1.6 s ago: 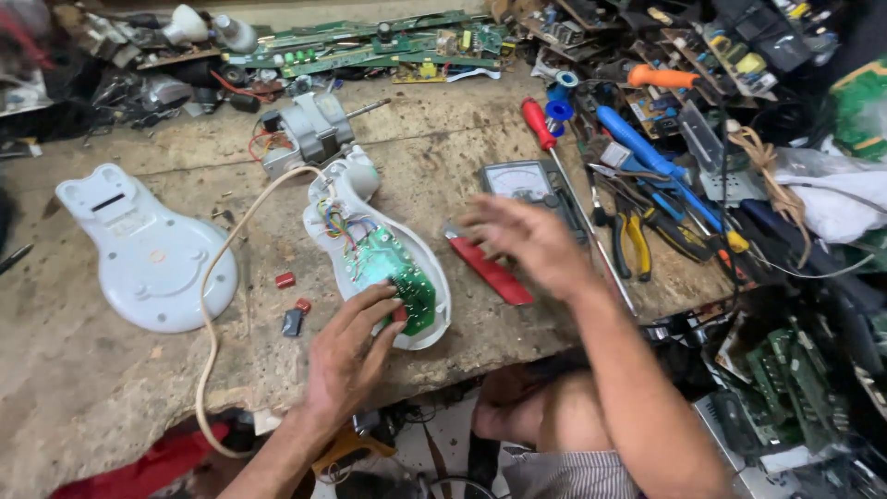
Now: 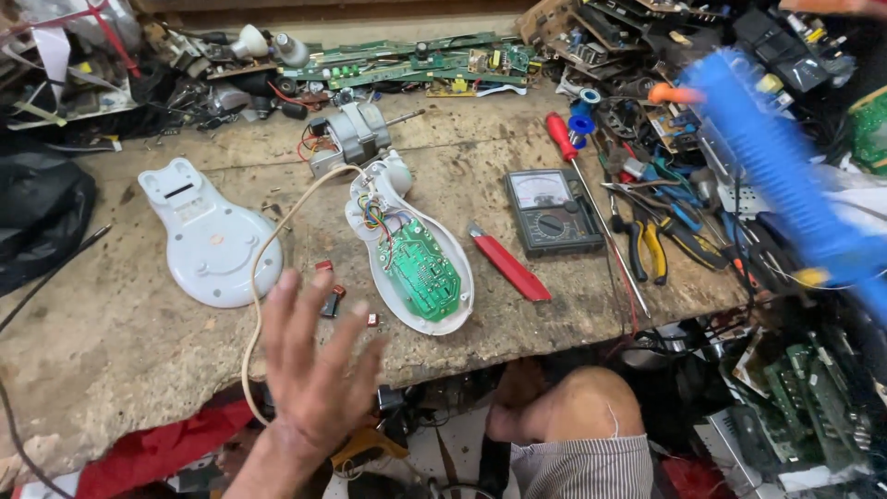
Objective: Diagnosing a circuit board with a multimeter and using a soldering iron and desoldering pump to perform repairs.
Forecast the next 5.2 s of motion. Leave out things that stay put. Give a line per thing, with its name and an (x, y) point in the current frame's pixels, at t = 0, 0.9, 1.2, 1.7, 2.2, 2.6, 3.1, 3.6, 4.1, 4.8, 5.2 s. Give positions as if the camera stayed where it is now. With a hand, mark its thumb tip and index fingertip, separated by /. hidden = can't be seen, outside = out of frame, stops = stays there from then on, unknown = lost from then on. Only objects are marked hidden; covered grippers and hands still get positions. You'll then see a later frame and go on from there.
blue and yellow desoldering pump: hidden (439, 473) (426, 386) (349, 322) (403, 391) (449, 459) (445, 458) (385, 488) (467, 473) (400, 371) (406, 375)
orange-handled soldering iron: (671, 94) (671, 94) (671, 94) (675, 96) (643, 189) (572, 397) (579, 384) (473, 466) (590, 401) (555, 275) (554, 269)
left hand: (388, 328)/(364, 300) (465, 458)/(461, 455) (439, 413)/(435, 362) (388, 355)/(343, 286) (442, 408)/(417, 356) (437, 468)/(462, 399) (496, 486)/(468, 422) (482, 476)/(466, 486) (465, 455)/(468, 436) (435, 385)/(400, 347) (438, 392)/(407, 366)

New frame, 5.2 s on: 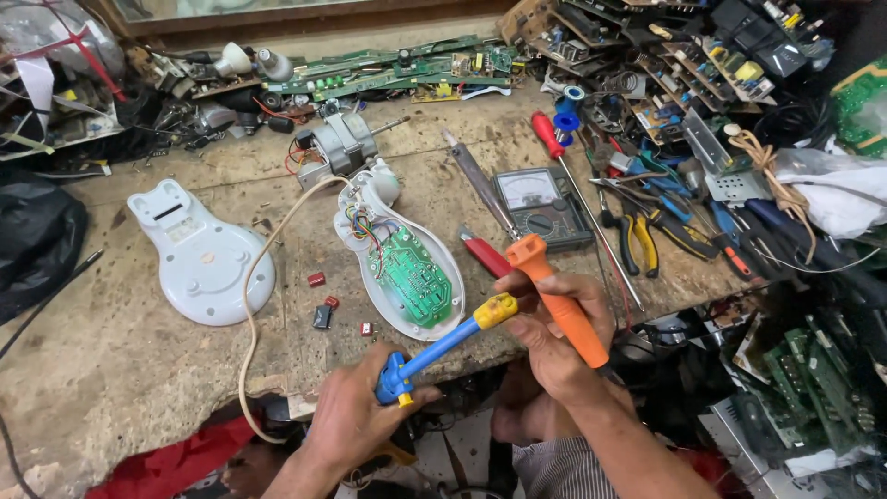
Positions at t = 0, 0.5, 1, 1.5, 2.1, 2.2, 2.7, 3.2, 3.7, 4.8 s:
blue and yellow desoldering pump: (396, 378) (387, 380) (394, 386) (389, 377) (353, 350) (355, 348) (272, 290) (308, 283) (322, 307) (324, 316)
orange-handled soldering iron: (536, 266) (537, 270) (525, 269) (522, 262) (508, 215) (511, 213) (571, 279) (545, 301) (538, 299) (537, 296)
white fan base with green circuit board: (402, 261) (402, 261) (402, 261) (402, 261) (429, 251) stops
left hand: (435, 394)/(403, 370) (420, 393)/(386, 366) (437, 413)/(405, 370) (426, 394)/(391, 358) (382, 361)/(353, 322) (381, 360)/(352, 320) (273, 299)/(284, 253) (329, 297)/(299, 250) (344, 319)/(300, 274) (346, 330)/(303, 284)
right hand: (512, 323)/(546, 289) (513, 317)/(540, 291) (498, 322)/(529, 291) (492, 308)/(517, 282) (482, 261)/(492, 223) (485, 259)/(496, 225) (584, 303)/(587, 266) (560, 317)/(561, 298) (552, 311)/(554, 292) (552, 310)/(555, 289)

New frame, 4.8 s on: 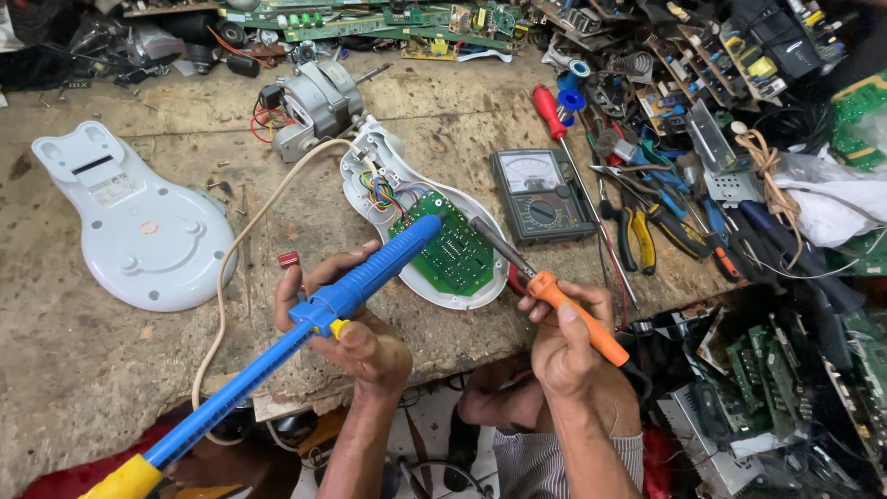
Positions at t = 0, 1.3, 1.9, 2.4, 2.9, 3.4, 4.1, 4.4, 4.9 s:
blue and yellow desoldering pump: (316, 315) (319, 314) (320, 314) (321, 316) (330, 326) (337, 326) (336, 326) (339, 327) (367, 308)
left hand: (348, 335)/(286, 272) (353, 339)/(288, 274) (353, 337)/(288, 275) (352, 338)/(290, 276) (363, 349)/(300, 284) (369, 352)/(307, 286) (365, 353)/(305, 286) (370, 353)/(310, 287) (393, 326)/(351, 273)

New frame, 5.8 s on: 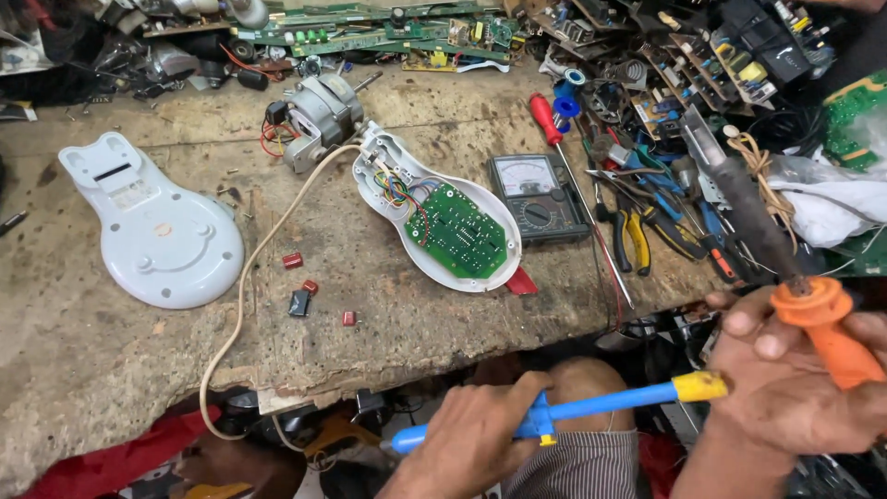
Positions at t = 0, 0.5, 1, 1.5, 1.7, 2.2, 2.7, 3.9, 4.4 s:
blue and yellow desoldering pump: (534, 417) (553, 443) (544, 452) (318, 311) (335, 286) (352, 297) (356, 296) (358, 300) (368, 296)
orange-handled soldering iron: (820, 319) (578, 380) (572, 391) (577, 259) (566, 261) (566, 267) (561, 263) stops
left hand: (533, 440)/(548, 388) (606, 489)/(560, 374) (564, 455)/(554, 411) (325, 363)/(315, 272) (352, 314)/(322, 252) (376, 326)/(339, 266) (381, 322)/(342, 267) (385, 328)/(344, 269) (396, 317)/(356, 264)
right hand: outside/(845, 324) (604, 462)/(564, 399) (597, 485)/(563, 420) (594, 263)/(587, 240) (580, 263)/(574, 243) (581, 267)/(577, 255) (575, 267)/(572, 255) stops

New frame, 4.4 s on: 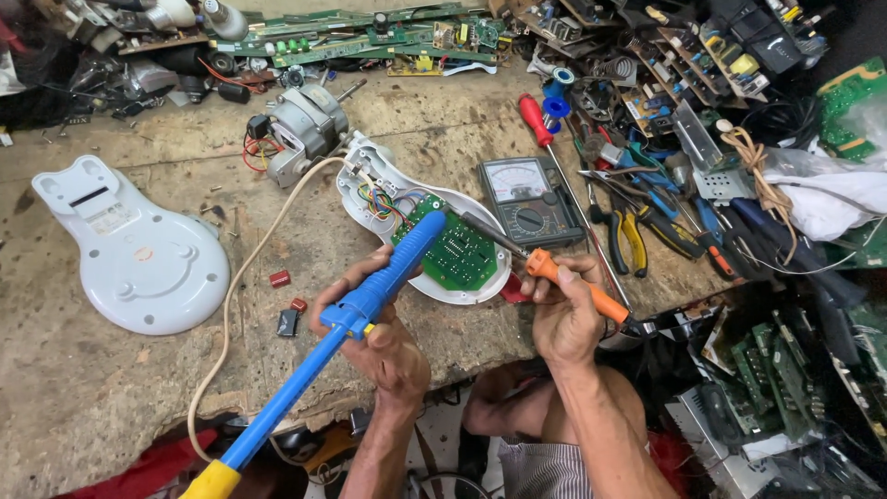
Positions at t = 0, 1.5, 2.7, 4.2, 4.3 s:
blue and yellow desoldering pump: (348, 317) (163, 313) (596, 172) (594, 179) (594, 179)
orange-handled soldering iron: (550, 270) (691, 64) (662, 79) stops
small red capacitor: hidden hidden (333, 336) (377, 292) (377, 292)
left hand: (376, 339)/(336, 283) (126, 321)/(179, 265) (333, 348)/(334, 327) (374, 286)/(387, 273) (380, 290)/(387, 273)
right hand: (566, 272)/(564, 261) (680, 53)/(665, 65) (613, 217)/(630, 190) (382, 294)/(376, 272) (384, 293)/(375, 274)

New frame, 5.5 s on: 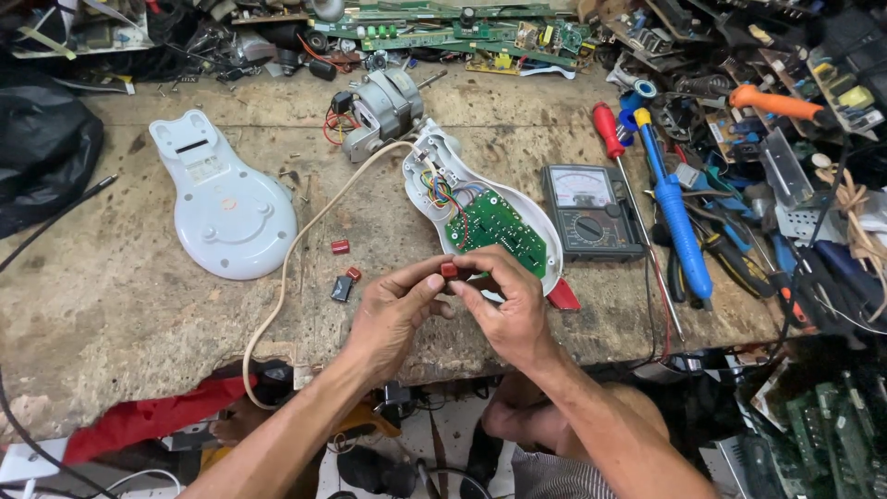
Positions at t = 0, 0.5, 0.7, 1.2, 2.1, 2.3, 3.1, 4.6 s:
small red capacitor: (449, 269) (450, 269) (451, 268) (449, 276) (410, 264) (406, 263) (417, 268) (435, 283)
small dark pliers: hidden hidden hidden hidden (717, 186) (706, 191) (467, 322) (459, 321)
left hand: (445, 276)/(454, 255) (445, 276)/(454, 256) (445, 276)/(453, 256) (453, 292)/(449, 262) (409, 268)/(408, 254) (407, 271)/(409, 252) (413, 274)/(413, 263) (427, 281)/(431, 275)
right hand: (455, 280)/(456, 258) (454, 281)/(457, 260) (454, 279)/(457, 258) (458, 278)/(448, 264) (705, 201)/(709, 181) (705, 207)/(711, 192) (466, 345)/(464, 350) (461, 337)/(471, 371)

